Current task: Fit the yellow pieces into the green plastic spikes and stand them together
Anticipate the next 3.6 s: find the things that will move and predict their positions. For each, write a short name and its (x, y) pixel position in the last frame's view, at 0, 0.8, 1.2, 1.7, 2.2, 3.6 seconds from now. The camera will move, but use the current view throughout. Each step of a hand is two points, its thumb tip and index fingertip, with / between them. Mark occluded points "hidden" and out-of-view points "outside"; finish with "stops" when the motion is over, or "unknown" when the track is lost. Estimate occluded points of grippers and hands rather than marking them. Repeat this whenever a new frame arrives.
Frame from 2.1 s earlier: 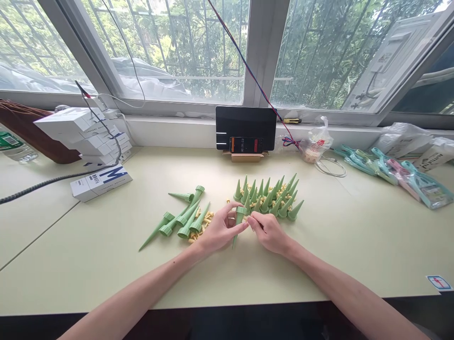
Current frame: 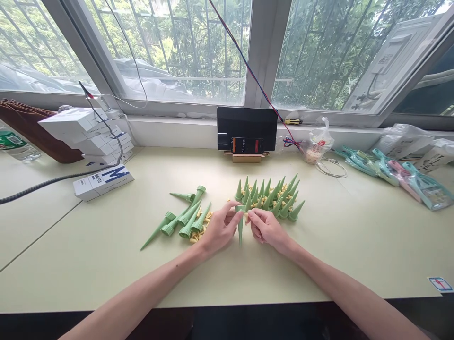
green plastic spike: (240, 222) (243, 225) (244, 227) (249, 220) (250, 224) (237, 200)
left hand: (244, 213)/(243, 211) (245, 214)/(244, 214) (244, 214)/(242, 220) (241, 207)/(235, 220) (243, 215)/(231, 229) (249, 235)/(239, 246)
right hand: (249, 211)/(250, 224) (247, 213)/(251, 227) (249, 212)/(252, 226) (247, 226)/(244, 218) (253, 225)/(249, 228) (244, 197)/(242, 204)

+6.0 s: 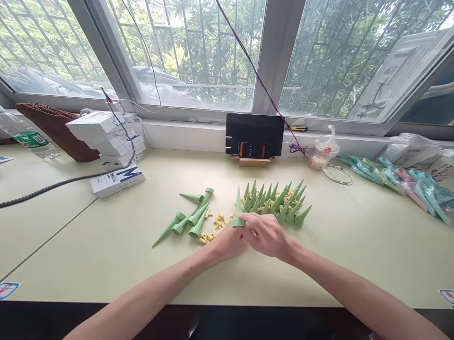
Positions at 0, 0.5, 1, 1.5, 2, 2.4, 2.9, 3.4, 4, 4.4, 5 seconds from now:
green plastic spike: (238, 211) (247, 218) (248, 224) (233, 204) (236, 206) (230, 199) (224, 196) (225, 197) (226, 198) (228, 198) (247, 203)
left hand: (247, 233)/(250, 239) (246, 211)/(248, 208) (250, 218)/(249, 207) (235, 202)/(229, 193) (239, 201)/(236, 199) (232, 197)/(232, 195) (222, 192)/(225, 191) (222, 193)/(226, 194) (222, 193)/(226, 196) (223, 193)/(227, 197) (246, 209)/(241, 212)
right hand: (242, 225)/(237, 220) (247, 232)/(245, 225) (247, 235)/(245, 230) (247, 230)/(241, 224) (246, 232)/(237, 225) (246, 231)/(238, 225) (241, 215)/(231, 205) (238, 216)/(231, 214) (236, 216)/(230, 213) (252, 229)/(240, 229) (253, 227)/(242, 229)

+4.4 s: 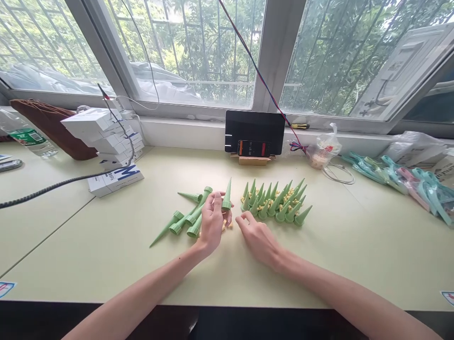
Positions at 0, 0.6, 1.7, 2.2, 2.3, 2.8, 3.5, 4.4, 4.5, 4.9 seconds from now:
green plastic spike: (227, 197) (245, 203) (244, 201) (246, 203) (246, 203) (248, 205) (250, 210) (227, 187) stops
left hand: (221, 192)/(225, 197) (245, 209)/(240, 211) (249, 213)/(252, 210) (252, 218)/(252, 216) (252, 218)/(251, 218) (253, 218)/(254, 216) (256, 223)/(257, 220) (226, 192)/(229, 197) stops
right hand: (251, 229)/(239, 228) (252, 227)/(241, 229) (253, 221)/(249, 226) (254, 220)/(253, 231) (255, 221)/(253, 231) (262, 217)/(256, 218) (260, 216)/(259, 219) (244, 225)/(242, 227) (241, 223)/(239, 225) (234, 221)/(231, 220)

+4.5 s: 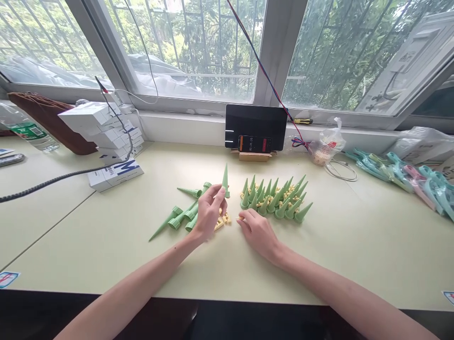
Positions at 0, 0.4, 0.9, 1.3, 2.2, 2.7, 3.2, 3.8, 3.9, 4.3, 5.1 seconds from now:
green plastic spike: (225, 183) (227, 185) (227, 185) (230, 186) (247, 203) (247, 202) (248, 203) (250, 204) (250, 204) (250, 206) (250, 208)
yellow plastic valve piece: hidden hidden hidden (231, 232) (255, 211) (255, 212) (255, 212) (255, 212) (255, 212) (255, 214) (255, 217)
left hand: (225, 188)/(228, 194) (228, 189)/(230, 194) (228, 190)/(229, 194) (230, 192)/(231, 196) (249, 213)/(253, 209) (249, 215)/(249, 211) (250, 217)/(248, 212) (250, 217)/(248, 211) (250, 217)/(248, 211) (249, 218)/(249, 213) (250, 219)/(249, 215)
right hand: (240, 219)/(238, 221) (233, 217)/(230, 216) (226, 229)/(222, 230) (232, 233)/(231, 237) (260, 215)/(258, 217) (259, 215)/(257, 215) (259, 214)/(257, 215) (258, 214)/(257, 216) (258, 214)/(257, 217) (258, 214)/(258, 222) (260, 211)/(262, 228)

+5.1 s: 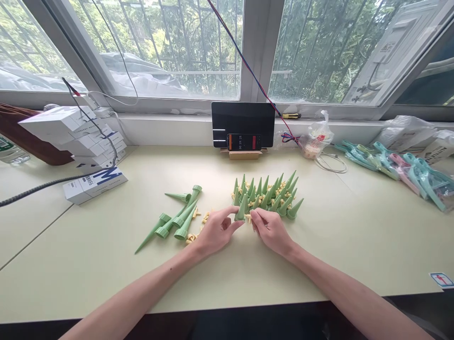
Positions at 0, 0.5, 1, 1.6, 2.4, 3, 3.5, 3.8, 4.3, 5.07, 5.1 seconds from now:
green plastic spike: (242, 209) (239, 207) (245, 216) (243, 210) (243, 208) (243, 209) (239, 204) (241, 205) (245, 218) (242, 206) (242, 206)
right hand: (252, 212)/(255, 229) (247, 218)/(249, 216) (252, 214)/(259, 228) (251, 214)/(250, 220) (251, 218)/(253, 230) (252, 216)/(256, 231) (248, 222)/(247, 215) (249, 221)/(248, 220) (254, 215)/(262, 228) (250, 217)/(247, 213) (251, 216)/(247, 214)

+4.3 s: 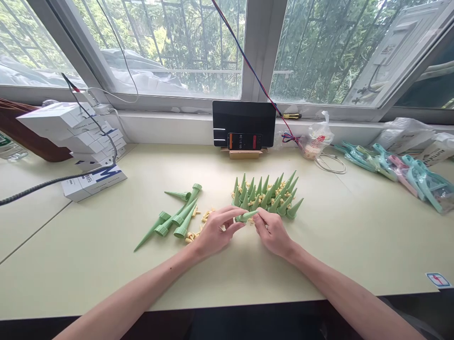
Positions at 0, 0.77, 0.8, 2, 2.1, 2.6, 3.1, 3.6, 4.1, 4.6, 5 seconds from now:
green plastic spike: (245, 217) (242, 205) (242, 205) (243, 214) (243, 215) (243, 210) (240, 205) (241, 206) (246, 219) (244, 211) (242, 205)
yellow plastic valve piece: (251, 221) (248, 215) (248, 215) (248, 221) (248, 221) (251, 217) (248, 211) (249, 213) (254, 221) (251, 216) (248, 213)
left hand: (244, 223)/(250, 215) (242, 220)/(240, 213) (241, 220)/(240, 213) (242, 219)/(248, 213) (242, 219)/(247, 213) (245, 224)/(243, 215) (244, 219)/(241, 211) (244, 221)/(241, 212) (247, 228)/(249, 219) (246, 225)/(244, 215) (245, 223)/(242, 216)
right hand: (253, 214)/(261, 228) (250, 216)/(246, 212) (250, 216)/(246, 213) (251, 216)/(253, 229) (251, 216)/(253, 230) (255, 210)/(257, 227) (250, 217)/(249, 211) (251, 216)/(251, 218) (255, 212)/(266, 227) (253, 214)/(250, 212) (252, 216)/(246, 212)

